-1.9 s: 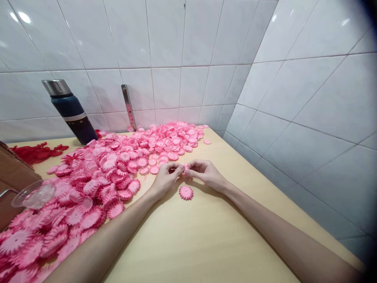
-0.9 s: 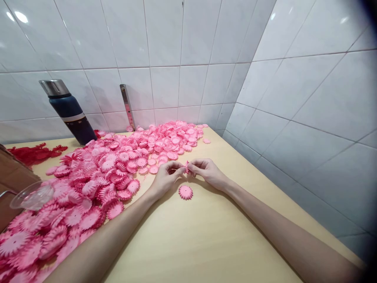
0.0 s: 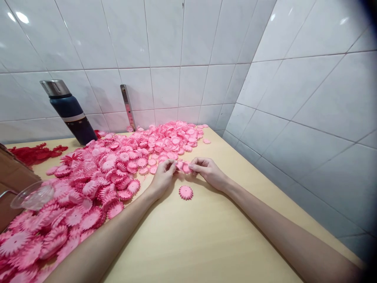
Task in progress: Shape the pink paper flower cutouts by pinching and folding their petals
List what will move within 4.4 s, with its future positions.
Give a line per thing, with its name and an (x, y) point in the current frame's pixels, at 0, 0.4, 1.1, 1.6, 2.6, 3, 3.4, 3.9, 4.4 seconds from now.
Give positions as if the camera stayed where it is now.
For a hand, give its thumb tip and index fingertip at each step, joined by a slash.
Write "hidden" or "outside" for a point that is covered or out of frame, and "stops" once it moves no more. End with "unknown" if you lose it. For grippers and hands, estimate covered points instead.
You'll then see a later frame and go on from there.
left hand: (179, 162)/(178, 167) (178, 160)/(174, 159) (189, 169)/(187, 173) (185, 166)/(183, 170) (190, 170)/(187, 173) (189, 171)/(188, 172) (187, 168)/(186, 171) (180, 163)/(179, 167) (182, 162)/(179, 162)
right hand: (190, 166)/(193, 170) (189, 163)/(189, 167) (188, 166)/(189, 173) (188, 166)/(187, 170) (188, 166)/(186, 172) (188, 167)/(187, 172) (188, 166)/(187, 171) (192, 161)/(193, 164) (189, 164)/(189, 166)

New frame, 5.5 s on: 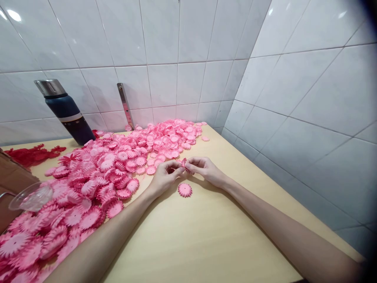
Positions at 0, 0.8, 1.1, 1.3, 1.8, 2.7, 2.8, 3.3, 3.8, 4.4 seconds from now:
pink paper flower cutout: (185, 189) (185, 189) (185, 189) (185, 189) (185, 189) (185, 189) (185, 190) (190, 161) (186, 163) (182, 162)
left hand: (187, 168)/(186, 170) (184, 164)/(184, 169) (178, 160)/(178, 166) (178, 160)/(177, 166) (183, 164)/(182, 168) (176, 160)/(158, 144) (174, 158)/(156, 144) (181, 160)/(176, 157) (185, 165)/(185, 157) (185, 164)/(183, 157)
right hand: (186, 166)/(185, 170) (190, 158)/(191, 164) (193, 153)/(196, 160) (193, 153)/(195, 160) (192, 158)/(195, 156) (185, 164)/(186, 165) (181, 191)/(187, 184) (189, 158)/(191, 155) (188, 159)/(186, 157) (188, 160)/(189, 161)

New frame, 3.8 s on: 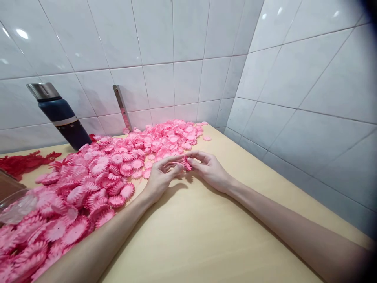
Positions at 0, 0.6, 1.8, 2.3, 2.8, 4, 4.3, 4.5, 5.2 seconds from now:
left hand: (185, 166)/(184, 157) (184, 164)/(182, 157) (190, 172)/(184, 156) (185, 166)/(183, 159) (184, 165)/(183, 162) (170, 155)/(167, 151) (189, 170)/(183, 156) (185, 166)/(186, 162) (185, 162)/(188, 165)
right hand: (188, 159)/(185, 157) (187, 159)/(189, 161) (190, 162)/(190, 158) (189, 160)/(188, 159) (189, 164)/(188, 159) (190, 157)/(194, 153) (186, 165)/(187, 160) (191, 155)/(191, 157) (186, 167)/(186, 160)

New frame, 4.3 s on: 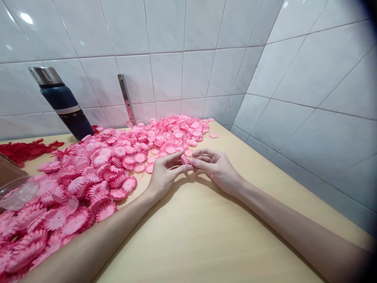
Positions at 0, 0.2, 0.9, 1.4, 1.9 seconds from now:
left hand: (195, 167)/(188, 152) (191, 163)/(191, 158) (191, 158)/(193, 162) (194, 166)/(192, 156) (191, 164)/(188, 157)
right hand: (193, 161)/(193, 156) (198, 151)/(197, 153) (192, 163)/(192, 156) (198, 156)/(195, 153) (196, 162)/(193, 155)

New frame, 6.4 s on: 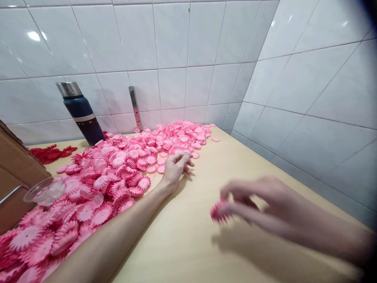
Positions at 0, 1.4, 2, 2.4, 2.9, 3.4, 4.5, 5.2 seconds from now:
pink paper flower cutout: (220, 212) (199, 162) (198, 165) (199, 165) (204, 165) (199, 161) (202, 164) (205, 167)
left hand: (191, 153)/(193, 158) (203, 166)/(202, 162) (201, 161)/(198, 160) (201, 160)/(201, 164) (205, 170)/(197, 152) (205, 166)/(201, 158) (198, 158)/(191, 153) (212, 178)/(207, 159)
right hand: (223, 213)/(222, 221) (206, 163)/(201, 157) (206, 169)/(202, 159) (205, 166)/(203, 159) (207, 164)/(206, 158) (206, 163)/(209, 160) (204, 164)/(206, 158) (204, 168)/(201, 163)

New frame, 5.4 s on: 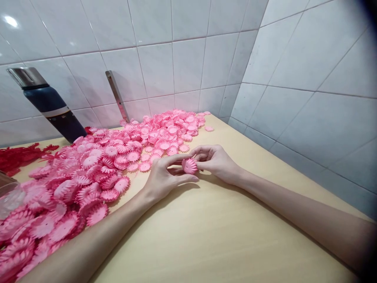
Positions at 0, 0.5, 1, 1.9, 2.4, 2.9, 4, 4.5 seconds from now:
pink paper flower cutout: (189, 165) (184, 159) (187, 161) (193, 162) (178, 154) (181, 157) (187, 162) (186, 160)
left hand: (201, 181)/(195, 158) (184, 155)/(178, 155) (169, 148)/(165, 153) (187, 160)/(184, 161) (178, 152)/(172, 148) (188, 163)/(185, 149) (193, 171)/(188, 157) (192, 169)/(189, 155)
right hand: (189, 167)/(188, 160) (188, 163)/(189, 159) (187, 167)/(189, 164) (191, 153)/(199, 156) (195, 141)/(191, 145) (193, 151)/(190, 164) (192, 161)/(190, 156) (192, 159)/(195, 157)

